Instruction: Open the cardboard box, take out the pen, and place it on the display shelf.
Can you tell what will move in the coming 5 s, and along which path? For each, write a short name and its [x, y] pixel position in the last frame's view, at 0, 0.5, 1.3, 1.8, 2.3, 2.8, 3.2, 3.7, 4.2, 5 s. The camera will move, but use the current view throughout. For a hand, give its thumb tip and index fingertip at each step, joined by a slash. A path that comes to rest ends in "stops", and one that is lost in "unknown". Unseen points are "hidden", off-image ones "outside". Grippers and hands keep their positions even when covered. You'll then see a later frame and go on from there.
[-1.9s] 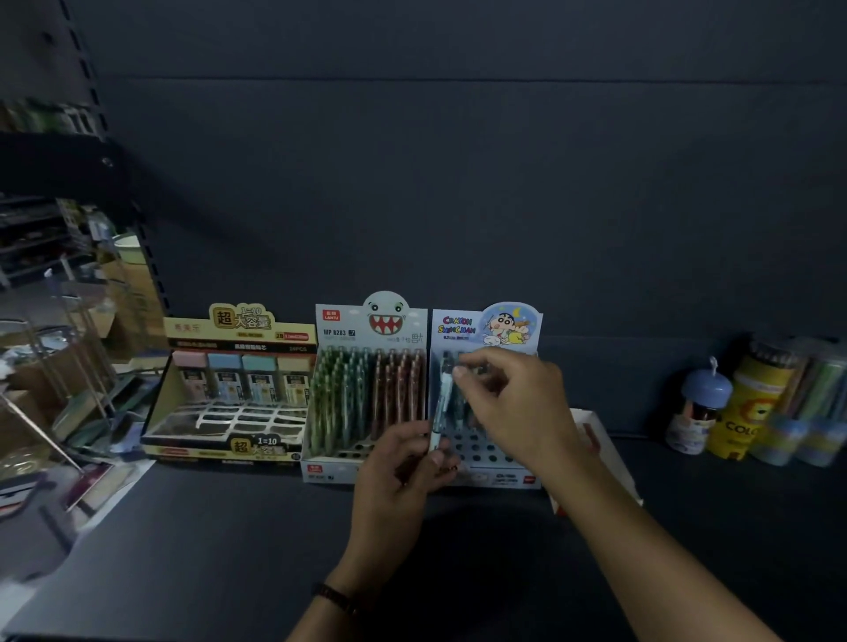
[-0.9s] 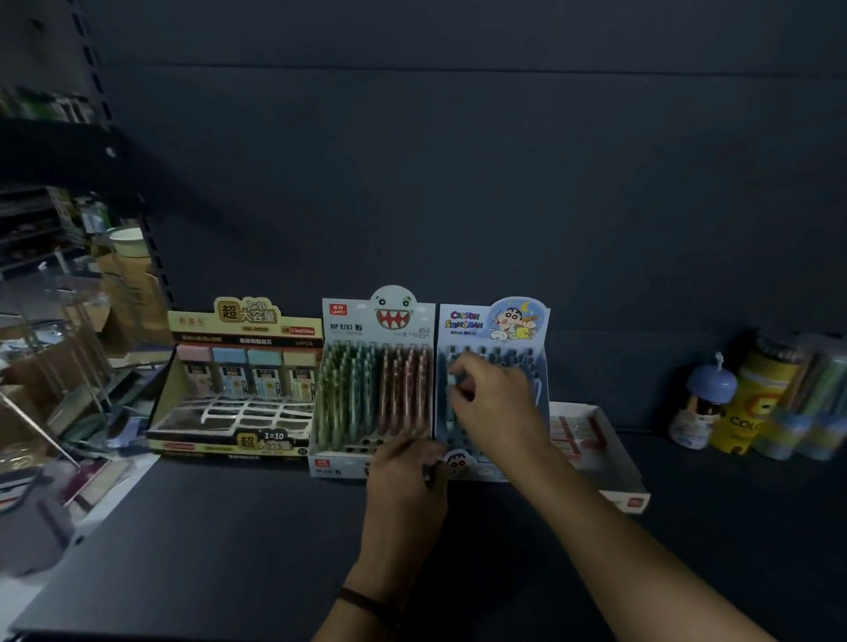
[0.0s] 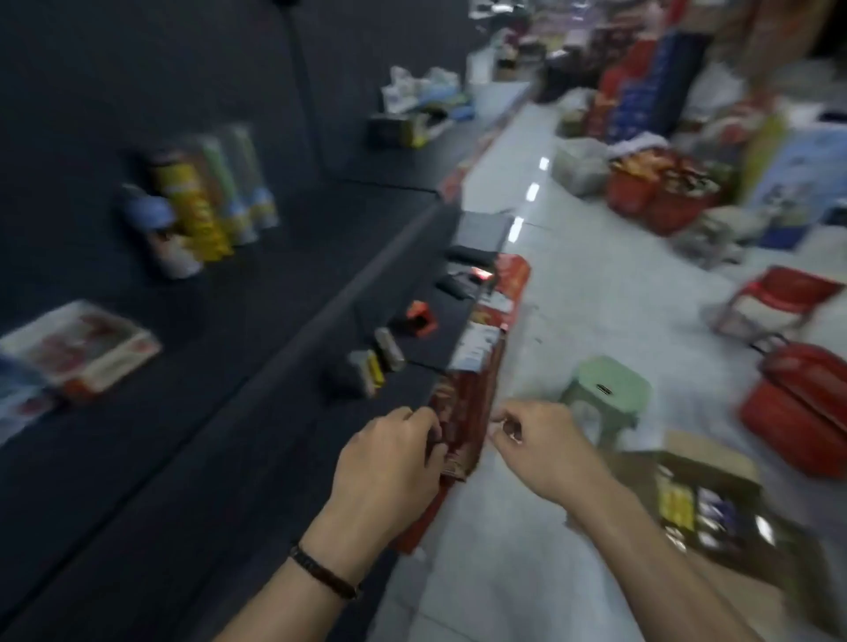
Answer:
bunch of pens: hidden hidden [779, 548] [749, 588] [756, 562] [803, 458] [804, 353] [725, 345] [444, 479] outside
light blue pen: hidden hidden hidden hidden hidden hidden [811, 349] [712, 325] [444, 415] outside
pink pen: hidden hidden hidden hidden hidden hidden hidden [679, 361] [387, 496] outside
left hand: [447, 436]/[437, 432] [787, 559]/[767, 552] [745, 549]/[756, 555] [741, 595]/[725, 592] [747, 571]/[747, 572] [800, 465]/[804, 476] [804, 361]/[806, 364] [692, 352]/[688, 336] [420, 463]/[423, 433] outside
right hand: [487, 430]/[489, 431] outside [806, 558]/[803, 557] [775, 556]/[780, 552] [779, 552]/[784, 555] [811, 449]/[811, 456] [808, 335]/[809, 325] [695, 299]/[691, 277] [424, 363]/[410, 337] outside

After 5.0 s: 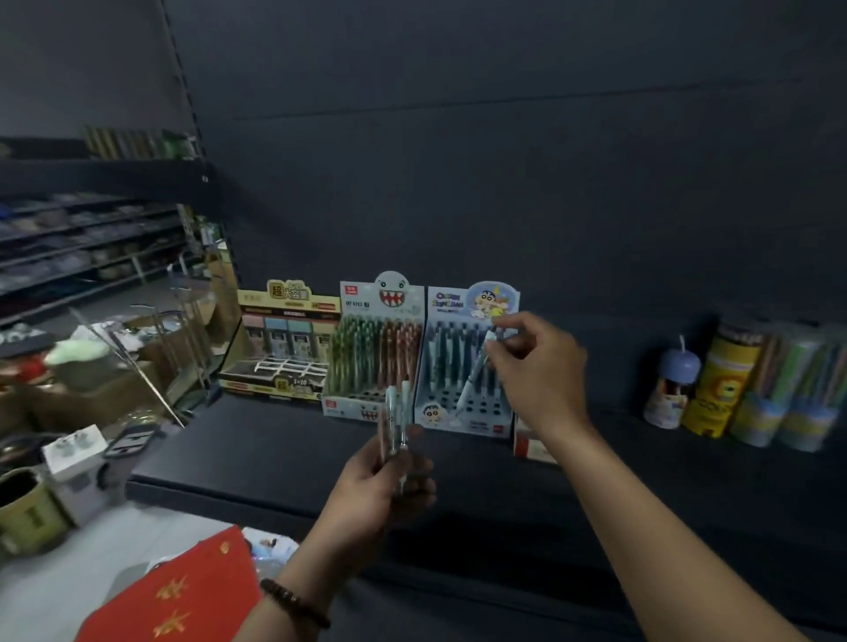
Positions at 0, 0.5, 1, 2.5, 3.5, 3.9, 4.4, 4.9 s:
bunch of pens: [396, 426] [379, 374] [384, 377] [392, 366] [390, 380] hidden hidden hidden
light blue pen: [475, 372] [446, 352] [442, 351] hidden hidden hidden hidden hidden
light blue pen: hidden hidden hidden [419, 365] [450, 367] hidden hidden hidden
light blue pen: hidden hidden hidden [410, 364] [406, 379] [418, 375] [425, 355] [425, 360]
pink pen: [383, 437] [374, 394] [378, 396] [389, 396] [391, 401] [398, 401] [390, 385] [390, 374]
left hand: [413, 454]/[420, 437] [393, 403]/[402, 393] [393, 408]/[403, 402] [411, 396]/[423, 388] [407, 405]/[411, 397] [408, 407]/[413, 394] [398, 396]/[408, 380] [388, 396]/[401, 389]
right hand: [491, 339]/[492, 325] [452, 333]/[452, 320] [446, 328]/[446, 316] [422, 357]/[426, 332] [458, 349]/[455, 343] [412, 347]/[423, 330] [434, 334]/[438, 312] [423, 344]/[427, 329]

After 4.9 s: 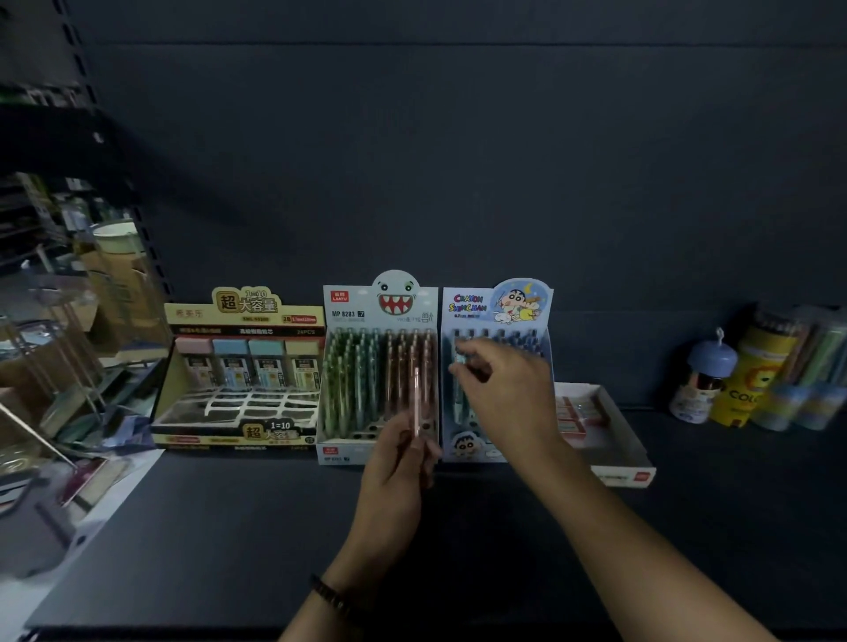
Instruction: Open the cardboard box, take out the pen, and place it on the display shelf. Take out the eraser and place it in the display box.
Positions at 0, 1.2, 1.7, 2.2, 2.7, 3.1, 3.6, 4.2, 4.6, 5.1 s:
pink pen: [417, 408] [426, 382] [411, 390] hidden hidden hidden hidden hidden hidden hidden
left hand: [416, 436]/[436, 427] [417, 494]/[406, 436] [415, 489]/[405, 433] [484, 533]/[494, 527] outside unknown
right hand: [455, 364]/[457, 344] [428, 356]/[431, 347] [406, 373]/[406, 366] [532, 466]/[534, 457] unknown

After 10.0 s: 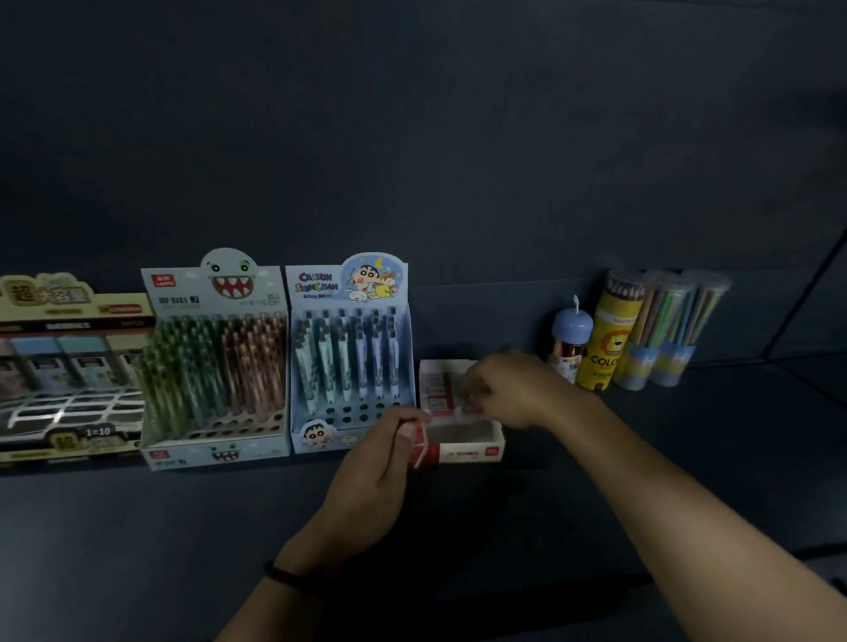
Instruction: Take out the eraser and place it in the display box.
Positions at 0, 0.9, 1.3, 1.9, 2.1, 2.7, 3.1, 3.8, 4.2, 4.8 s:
red and white eraser: [418, 437] [422, 432] [455, 393] [441, 409] hidden hidden hidden hidden hidden hidden
red and white eraser: [418, 454] hidden hidden [407, 441] [408, 426] [425, 425] [473, 407] [477, 409] hidden hidden
left hand: [410, 423]/[432, 422] [406, 425]/[416, 427] [431, 435]/[436, 444] [401, 420]/[423, 424] [397, 418]/[407, 390] [415, 428]/[426, 406] [438, 451]/[448, 431] [440, 457]/[452, 443] [479, 479]/[492, 479] unknown
right hand: [474, 394]/[469, 400] [432, 447]/[433, 432] [465, 401]/[464, 399] [454, 416]/[463, 430] [443, 388]/[435, 395] [442, 420]/[445, 414] [483, 413]/[484, 409] [479, 412]/[477, 414] [614, 504]/[606, 493] unknown

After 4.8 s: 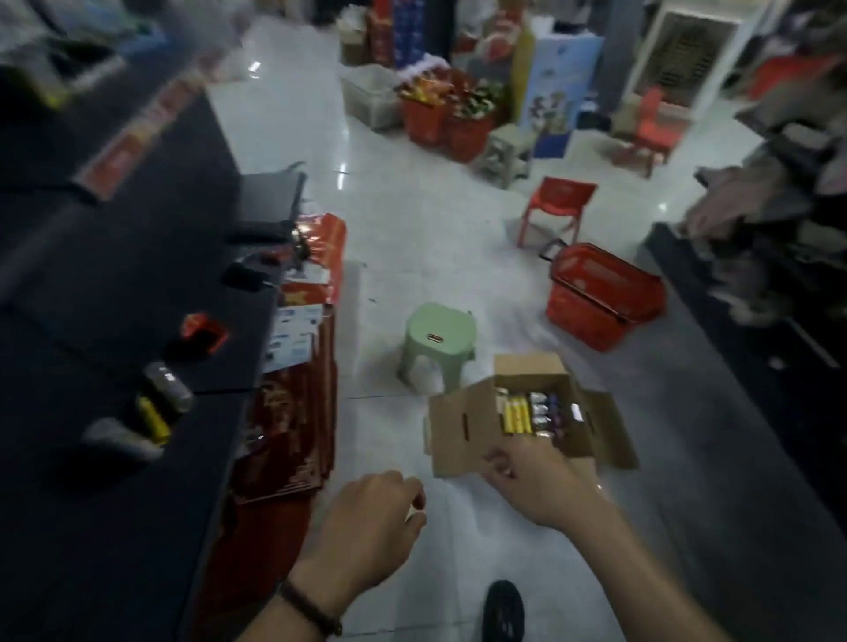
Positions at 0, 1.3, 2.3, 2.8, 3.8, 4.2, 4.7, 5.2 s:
red and white eraser: hidden hidden [534, 443] [535, 385] [377, 326] outside outside hidden
red and white eraser: hidden hidden hidden [524, 367] [352, 372] outside hidden hidden
left hand: [432, 506]/[425, 498] [521, 463]/[520, 442] [522, 456]/[517, 441] [534, 359]/[535, 360] [373, 341]/[381, 357] outside unknown
right hand: [484, 469]/[488, 470] [523, 464]/[522, 443] [530, 449]/[529, 442] [527, 379]/[523, 372] [381, 310]/[376, 301] outside outside unknown

